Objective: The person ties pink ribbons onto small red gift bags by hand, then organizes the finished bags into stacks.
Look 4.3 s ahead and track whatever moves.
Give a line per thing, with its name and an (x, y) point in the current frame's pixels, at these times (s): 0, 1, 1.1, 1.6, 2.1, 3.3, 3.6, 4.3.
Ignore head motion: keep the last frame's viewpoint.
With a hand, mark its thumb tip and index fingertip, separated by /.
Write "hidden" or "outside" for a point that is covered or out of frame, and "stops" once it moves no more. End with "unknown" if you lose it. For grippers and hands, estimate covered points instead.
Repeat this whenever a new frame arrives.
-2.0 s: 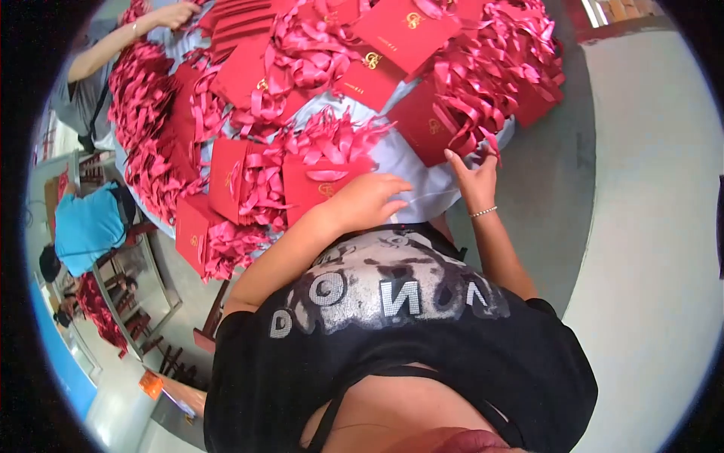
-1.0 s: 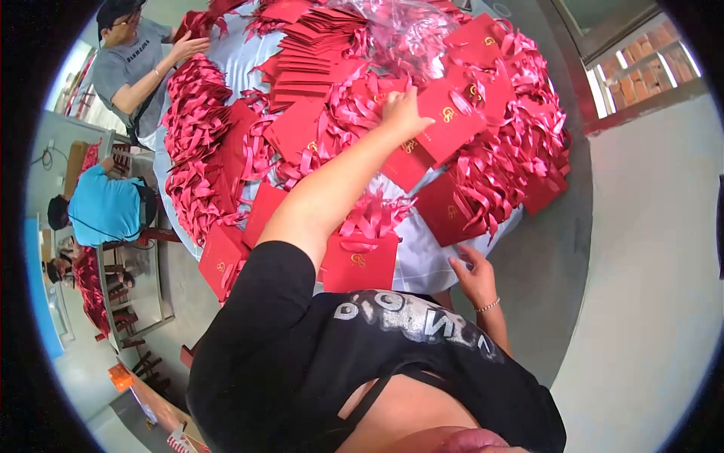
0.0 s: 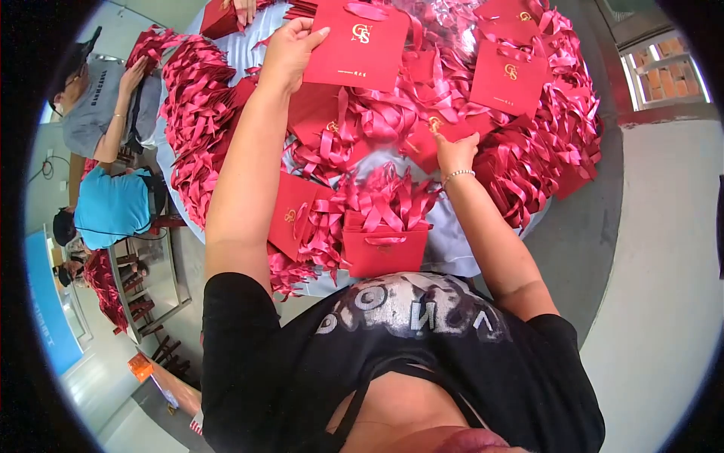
stack of red gift bags with pink ribbons: (356, 45) (348, 32) (333, 31) (317, 39) (323, 13) (398, 71) (383, 81) (353, 86)
red gift bag with gold logo: (509, 77) (509, 77) (509, 77) (509, 77) (509, 77) (509, 77) (509, 77) (494, 75)
left hand: (326, 29)/(325, 25) (319, 33)/(324, 36) (299, 40)/(308, 42) (286, 49)/(297, 50) (282, 29)/(292, 29) (365, 62)/(373, 58) (345, 60)/(358, 55) (331, 72)/(341, 74)
right hand: (435, 135)/(473, 136) (455, 100)/(451, 100) (434, 111)/(447, 109) (402, 98)/(409, 82) (380, 45)/(391, 42) (431, 114)/(436, 89) (458, 87)/(456, 69) (472, 76)/(507, 70)

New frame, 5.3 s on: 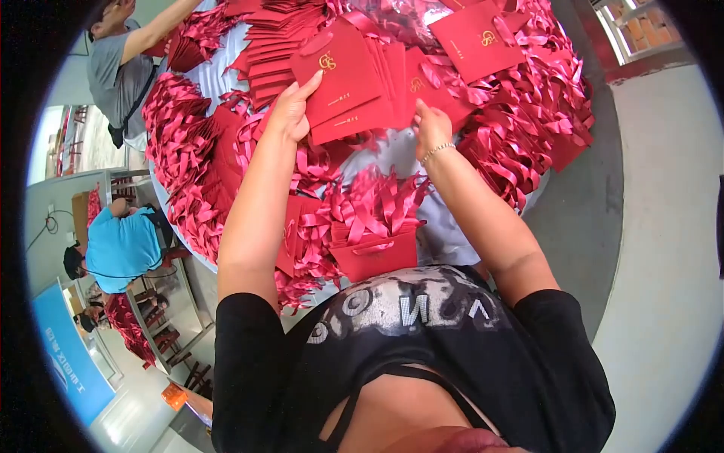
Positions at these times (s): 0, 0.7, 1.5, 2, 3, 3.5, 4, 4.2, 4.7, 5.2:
stack of red gift bags with pink ribbons: (345, 82) (381, 70) (374, 50) (404, 83) (323, 90) (376, 76) (382, 55) (382, 71) (377, 106) (387, 97)
left hand: (317, 74)/(324, 70) (353, 57)/(360, 52) (334, 43)/(353, 37) (372, 72)/(387, 67) (283, 83)/(299, 77) (338, 67)/(350, 49) (352, 49)/(349, 26) (364, 117)/(363, 99) (348, 143)/(357, 129) (371, 126)/(377, 116)
right hand: (415, 98)/(418, 107) (422, 95)/(420, 100) (484, 47)/(504, 48) (446, 80)/(430, 65) (425, 94)/(454, 108) (445, 84)/(438, 78) (410, 95)/(450, 30) (396, 122)/(439, 74) (385, 138)/(421, 100) (394, 133)/(429, 94)

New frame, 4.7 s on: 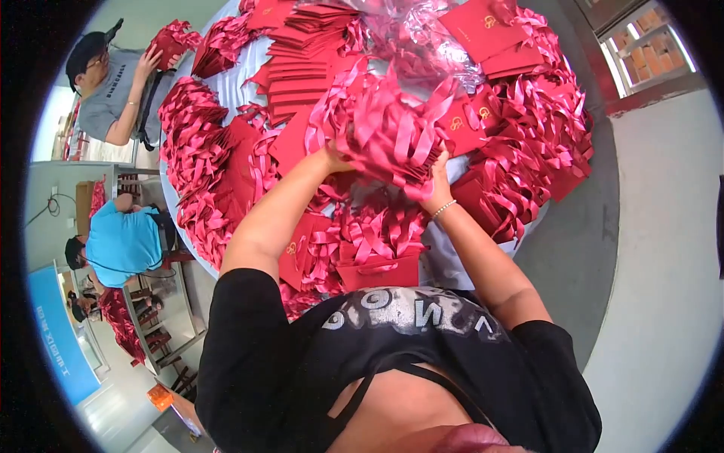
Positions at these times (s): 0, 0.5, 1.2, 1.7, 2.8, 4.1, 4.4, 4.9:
stack of red gift bags with pink ribbons: (390, 134) (401, 125) (395, 133) (400, 139) (415, 148) (398, 139) (402, 125) (393, 140)
left hand: (360, 167)/(369, 154) (384, 153)/(390, 143) (369, 133)/(350, 100) (387, 93)/(394, 78) (412, 124)/(405, 105) (398, 100)/(406, 94) (380, 93)/(343, 85) (412, 137)/(401, 121)
right hand: (398, 166)/(432, 131) (405, 161)/(440, 126) (405, 157)/(431, 108) (397, 157)/(429, 104) (413, 199)/(475, 159) (402, 165)/(428, 134) (416, 152)/(435, 127) (404, 192)/(416, 148)

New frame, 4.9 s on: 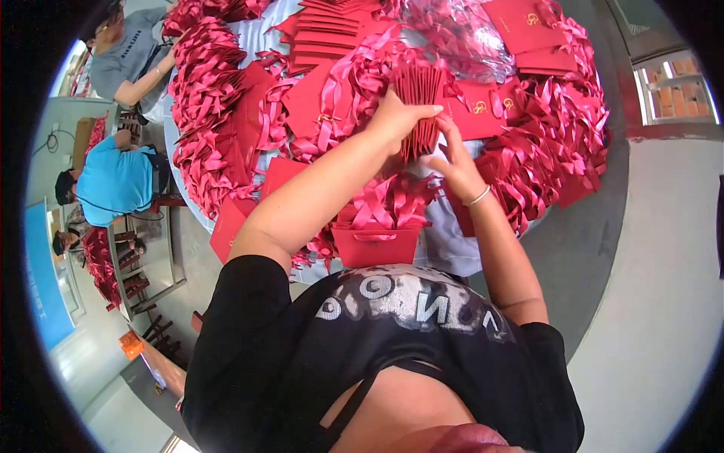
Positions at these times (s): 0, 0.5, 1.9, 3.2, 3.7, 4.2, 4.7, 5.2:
stack of red gift bags with pink ribbons: (416, 108) (419, 106) (422, 103) (420, 107) (409, 107) (417, 112) (413, 114) (399, 105)
left hand: (437, 108)/(428, 91) (433, 108)/(431, 90) (425, 100)/(421, 83) (414, 105)/(414, 87) (432, 96)/(380, 78) (417, 111)/(406, 107) (411, 109)/(404, 107) (392, 103)/(388, 100)
right hand: (418, 161)/(437, 121) (429, 132)/(448, 112) (433, 137)/(434, 110) (431, 131)/(449, 112) (410, 136)/(457, 94) (445, 138)/(463, 133) (461, 115)/(466, 113) (499, 125)/(505, 121)

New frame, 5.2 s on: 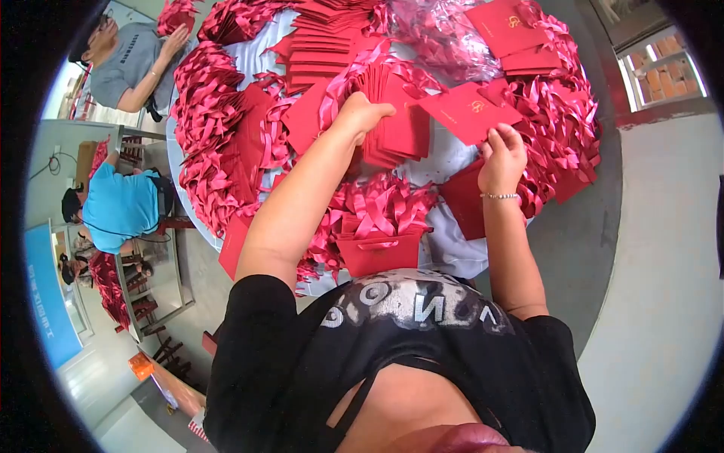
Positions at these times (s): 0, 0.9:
stack of red gift bags with pink ribbons: (393, 117) (413, 108)
left hand: (386, 115)/(382, 113) (424, 119)/(414, 104)
right hand: (489, 128)/(495, 123) (443, 111)/(441, 105)

